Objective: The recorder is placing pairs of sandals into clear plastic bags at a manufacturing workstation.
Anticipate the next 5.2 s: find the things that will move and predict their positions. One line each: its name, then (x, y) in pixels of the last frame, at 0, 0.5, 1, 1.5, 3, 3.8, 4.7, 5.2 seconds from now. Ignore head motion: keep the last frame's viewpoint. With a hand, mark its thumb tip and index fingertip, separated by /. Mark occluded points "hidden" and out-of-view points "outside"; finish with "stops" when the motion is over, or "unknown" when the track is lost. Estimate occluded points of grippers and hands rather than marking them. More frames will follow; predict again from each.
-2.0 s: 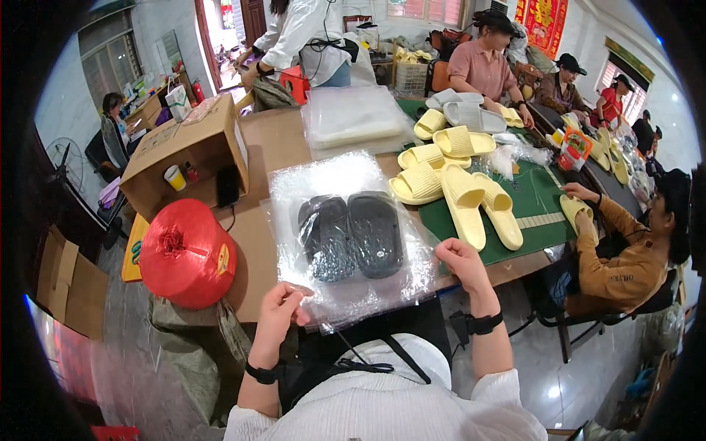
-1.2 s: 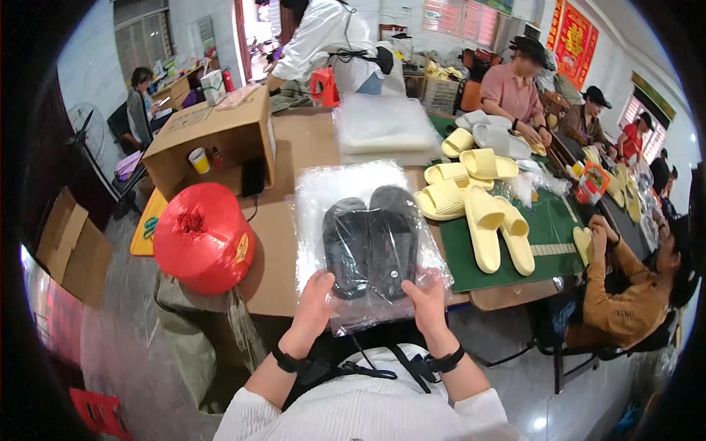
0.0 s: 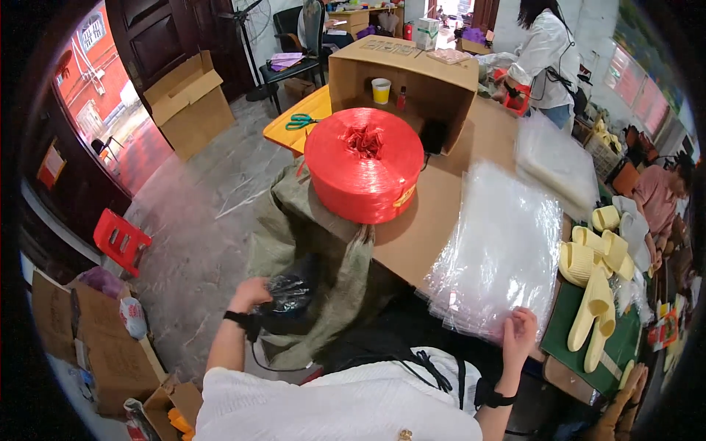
black sandal pair in clear bag: (287, 295) (281, 287) (281, 277) hidden hidden hidden hidden hidden
pair of yellow sandals: (595, 314) (595, 314) (595, 314) (595, 314) (566, 340) (567, 371) (514, 323) (524, 268)
left hand: (270, 296)/(265, 285) (270, 278)/(272, 283) (326, 316)/(326, 315) (295, 300)/(293, 299) (465, 315)/(480, 294) (485, 286)/(487, 281) (499, 337)/(523, 334) (479, 324)/(502, 317)
right hand: (509, 323)/(515, 316) (508, 323)/(513, 317) (510, 327)/(514, 322) (500, 324)/(506, 319) (564, 337)/(565, 346) (559, 376)/(566, 366) (502, 331)/(510, 329) (506, 270)/(520, 264)

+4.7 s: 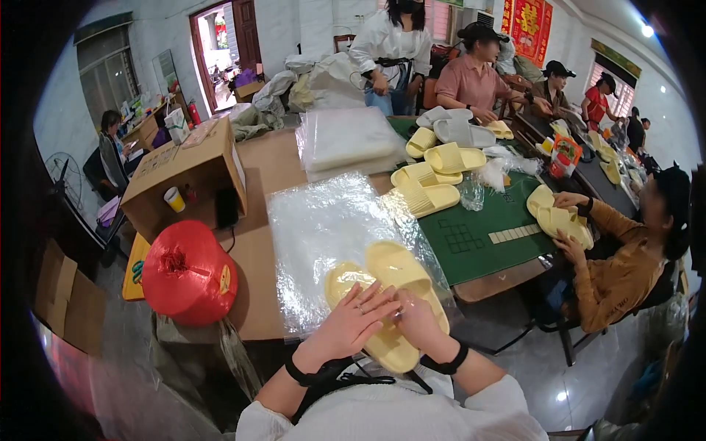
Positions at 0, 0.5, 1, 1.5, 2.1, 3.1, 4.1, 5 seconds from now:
pair of yellow sandals: (386, 300) (361, 252) (355, 260) (355, 260) (357, 261) (357, 254) (345, 277) (221, 357)
clear plastic bag: (353, 254) (347, 253) (349, 263) (348, 260) (352, 253) (354, 250) (364, 257) (227, 356)
left hand: (379, 322)/(399, 303) (354, 326)/(369, 305) (319, 339)/(317, 313) (309, 340)/(315, 329) (315, 294)/(313, 309) (337, 281)/(317, 272) (330, 340)/(314, 304) (235, 355)/(237, 352)
right hand: (389, 310)/(395, 302) (353, 263)/(360, 249) (457, 297)/(457, 287) (435, 306)/(432, 304) (428, 285)/(435, 284) (387, 299)/(388, 287) (377, 351)/(369, 321) (398, 304)/(400, 299)

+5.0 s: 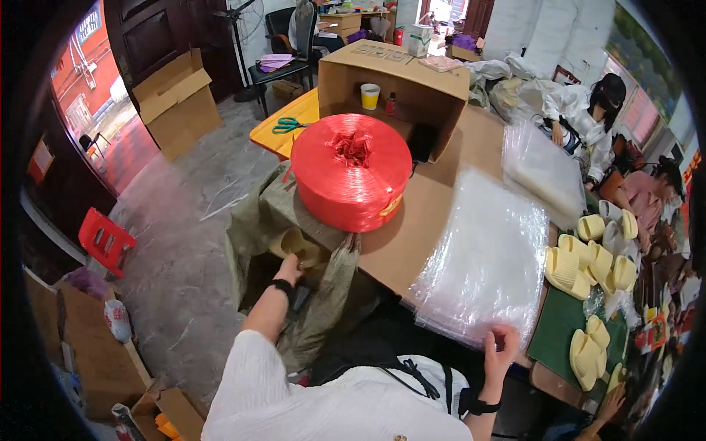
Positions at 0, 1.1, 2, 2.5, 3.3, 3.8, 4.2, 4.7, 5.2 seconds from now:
pair of yellow sandals: (589, 352) (589, 352) (562, 353) (547, 351) (546, 381) (492, 365) (491, 364) (520, 379) (496, 363)
clear plastic bag: (485, 259) (485, 259) (485, 259) (485, 259) (485, 259) (488, 258) (496, 262) (489, 260) (503, 268)
left hand: (311, 257)/(314, 255) (448, 320)/(467, 301) (448, 321)/(461, 302) (446, 323)/(461, 303) (454, 343)/(480, 320) (480, 298)/(485, 298) (485, 313)/(499, 307) (476, 304)/(486, 298) (481, 340)/(506, 334)
right hand: (492, 338)/(498, 336) (520, 345)/(527, 341) (565, 354)/(570, 359) (549, 351)/(553, 355) (547, 389)/(554, 380) (488, 384)/(500, 366) (488, 378)/(495, 376) (516, 395)/(531, 379) (485, 365)/(492, 363)

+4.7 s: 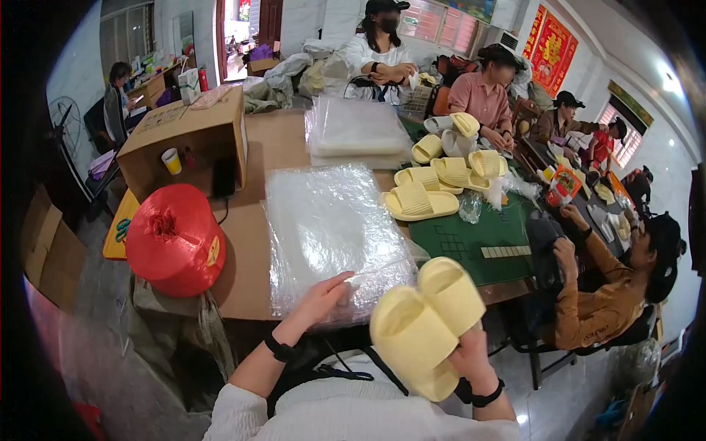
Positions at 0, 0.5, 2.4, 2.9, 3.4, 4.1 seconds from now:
pair of yellow sandals: (427, 323) (400, 321) (341, 244) stops
clear plastic bag: (336, 239) (343, 242) (334, 254) (334, 254) (334, 254) (343, 249)
left hand: (344, 286)/(352, 274) (361, 315)/(381, 295) unknown
right hand: (440, 336)/(442, 314) (393, 329)/(400, 322) (417, 330)/(414, 331) (419, 330)/(415, 330) (415, 327)/(411, 328) (414, 286)/(415, 290)

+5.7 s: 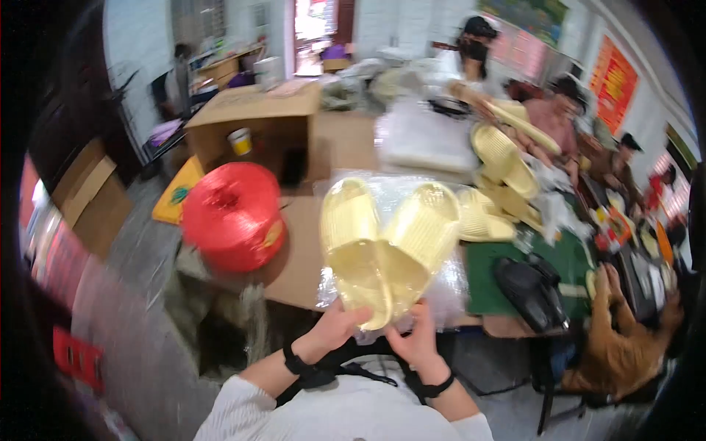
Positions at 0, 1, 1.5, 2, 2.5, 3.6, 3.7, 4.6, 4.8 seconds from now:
pair of yellow sandals: (386, 248) (217, 303) hidden hidden hidden hidden hidden hidden hidden
clear plastic bag: (386, 245) (217, 303) hidden hidden hidden hidden hidden hidden hidden
pair of black sandals: (532, 291) (532, 291) (532, 291) (532, 291) (531, 290) (500, 337) (499, 337) (426, 344) (417, 346)
left hand: (367, 308)/(372, 289) (217, 305)/(224, 304) (251, 324)/(254, 324) (306, 325)/(305, 310) (376, 319)/(382, 290) (384, 323)/(395, 298) (383, 320)/(394, 298) (380, 281)/(390, 280) (380, 276)/(391, 277)
right hand: (384, 324)/(404, 306) (424, 308)/(431, 296) (422, 310)/(432, 294) (430, 310)/(437, 296) (534, 287)/(550, 284) (506, 336)/(512, 325) (505, 337)/(512, 326) (437, 357)/(444, 339) (429, 363)/(435, 345)

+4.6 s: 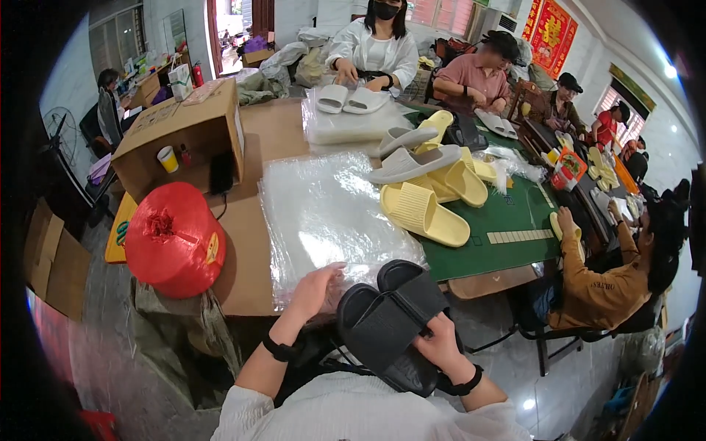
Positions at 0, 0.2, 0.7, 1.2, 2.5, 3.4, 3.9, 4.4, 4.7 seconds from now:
pair of black sandals: (395, 324) (387, 328) (400, 318) (362, 283) (343, 244) (347, 245) (335, 233) (326, 233) (202, 286)
clear plastic bag: (336, 232) (335, 231) (338, 234) (344, 241) (343, 253) (345, 245) (333, 234) (322, 235) (197, 285)
left hand: (330, 270)/(341, 267) (328, 266)/(341, 263) (363, 298)/(380, 283) (376, 328)/(404, 315) (305, 317)/(302, 323) (300, 303)/(299, 297) (313, 289)/(317, 279) (316, 300)/(311, 277) (190, 347)/(183, 324)
right hand: (411, 334)/(412, 315) (404, 342)/(405, 323) (399, 322)/(404, 307) (375, 294)/(383, 293) (417, 280)/(413, 285) (409, 261)/(407, 251) (380, 281)/(398, 252) (352, 317)/(374, 275) (387, 285)/(393, 262)

